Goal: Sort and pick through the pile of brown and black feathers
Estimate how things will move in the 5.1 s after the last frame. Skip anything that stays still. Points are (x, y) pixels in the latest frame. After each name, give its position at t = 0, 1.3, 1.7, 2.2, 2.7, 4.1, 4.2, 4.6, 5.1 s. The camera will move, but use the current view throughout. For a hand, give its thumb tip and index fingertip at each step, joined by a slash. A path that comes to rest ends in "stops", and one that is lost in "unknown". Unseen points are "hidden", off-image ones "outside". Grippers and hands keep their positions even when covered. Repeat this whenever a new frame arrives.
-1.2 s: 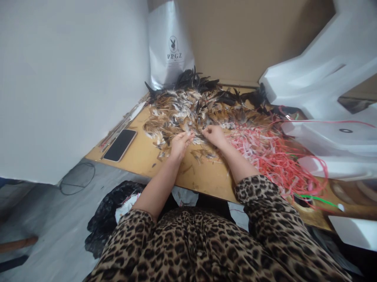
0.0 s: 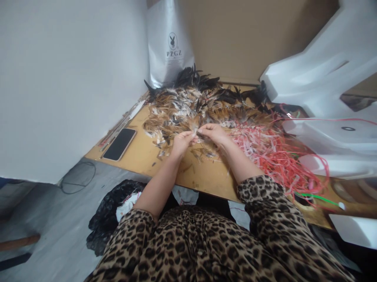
bunch of brown feathers: (194, 125) (189, 125) (188, 125) (193, 125) (195, 127) (177, 123) (177, 123) (187, 125) (194, 126)
left hand: (196, 134)/(195, 135) (192, 132)/(192, 132) (192, 131)/(192, 131) (196, 134)/(195, 134) (198, 135)/(196, 135) (180, 128)/(181, 126) (180, 128)/(181, 126) (188, 132)/(189, 130) (196, 135)/(196, 135)

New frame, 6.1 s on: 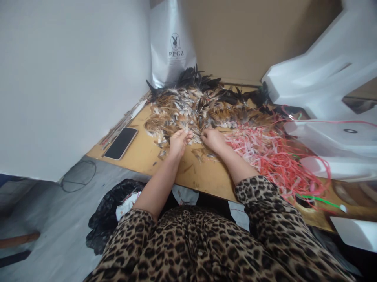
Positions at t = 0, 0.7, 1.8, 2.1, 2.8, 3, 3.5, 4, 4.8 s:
bunch of brown feathers: (185, 125) (194, 128) (190, 129) (191, 130) (194, 128) (194, 128) (190, 126) (194, 127) (196, 128)
grey-brown feather: hidden hidden (205, 120) (197, 126) hidden hidden hidden hidden hidden
left hand: (189, 130)/(188, 131) (197, 136)/(197, 136) (194, 135)/(191, 134) (194, 137)/(192, 135) (198, 136)/(198, 137) (199, 137)/(198, 137) (195, 134)/(195, 135) (198, 136)/(198, 136) (199, 138)/(200, 139)
right hand: (203, 136)/(201, 137) (199, 131)/(202, 132) (208, 122)/(210, 124) (200, 129)/(202, 130) (198, 131)/(201, 131) (197, 131)/(200, 132) (202, 127)/(203, 130) (197, 131)/(198, 133) (197, 132)/(200, 136)

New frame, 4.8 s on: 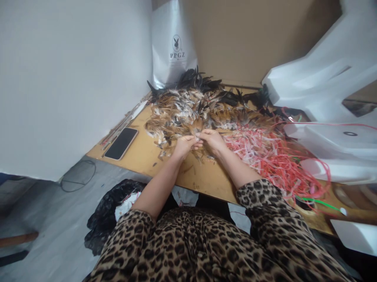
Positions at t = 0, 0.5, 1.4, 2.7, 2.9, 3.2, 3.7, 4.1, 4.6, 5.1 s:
bunch of brown feathers: (196, 129) (190, 130) (181, 127) (182, 128) (183, 129) (184, 129) (184, 131) (188, 131) (188, 129) (181, 130)
left hand: (200, 139)/(200, 140) (192, 136)/(194, 136) (184, 132)/(185, 130) (186, 136)/(187, 134) (187, 136)/(189, 135) (188, 136)/(190, 135) (188, 137)/(188, 135) (191, 138)/(192, 137) (193, 138)/(193, 139) (186, 134)/(187, 134)
right hand: (197, 133)/(200, 137) (196, 137)/(196, 132) (205, 131)/(203, 132) (197, 132)/(199, 129) (195, 132)/(197, 128) (192, 132)/(195, 131) (191, 135)/(192, 133) (191, 135)/(192, 134) (191, 136)/(193, 136) (197, 131)/(199, 133)

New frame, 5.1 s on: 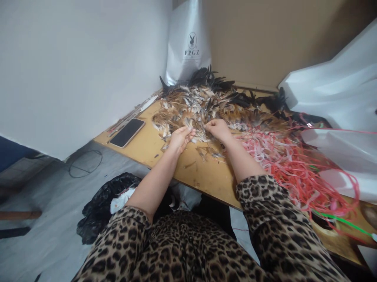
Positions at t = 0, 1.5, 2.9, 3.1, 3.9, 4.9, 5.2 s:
bunch of brown feathers: (187, 123) (190, 122) (195, 123) (192, 123) stops
left hand: (192, 128)/(193, 128) (194, 129)/(195, 129) (200, 131)/(198, 134) (196, 129)/(196, 131) (194, 129)/(195, 130) (197, 130)/(198, 131) (196, 131)/(197, 131)
right hand: (204, 127)/(206, 130) (197, 125)/(202, 128) (200, 126)/(201, 128) (206, 126)/(207, 127) (202, 123)/(205, 126) (198, 124)/(199, 127) (195, 126)/(197, 128)

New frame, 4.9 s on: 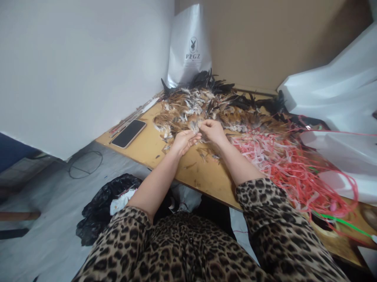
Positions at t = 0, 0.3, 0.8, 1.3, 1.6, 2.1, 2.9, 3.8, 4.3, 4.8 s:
right hand: (198, 126)/(199, 128) (196, 127)/(197, 129) (197, 127)/(201, 130) (197, 130)/(202, 131) (196, 129)/(203, 131) (196, 129)/(203, 132) (195, 133)/(197, 133) (203, 132)/(203, 134) (203, 132)/(203, 134) (202, 124)/(205, 125)

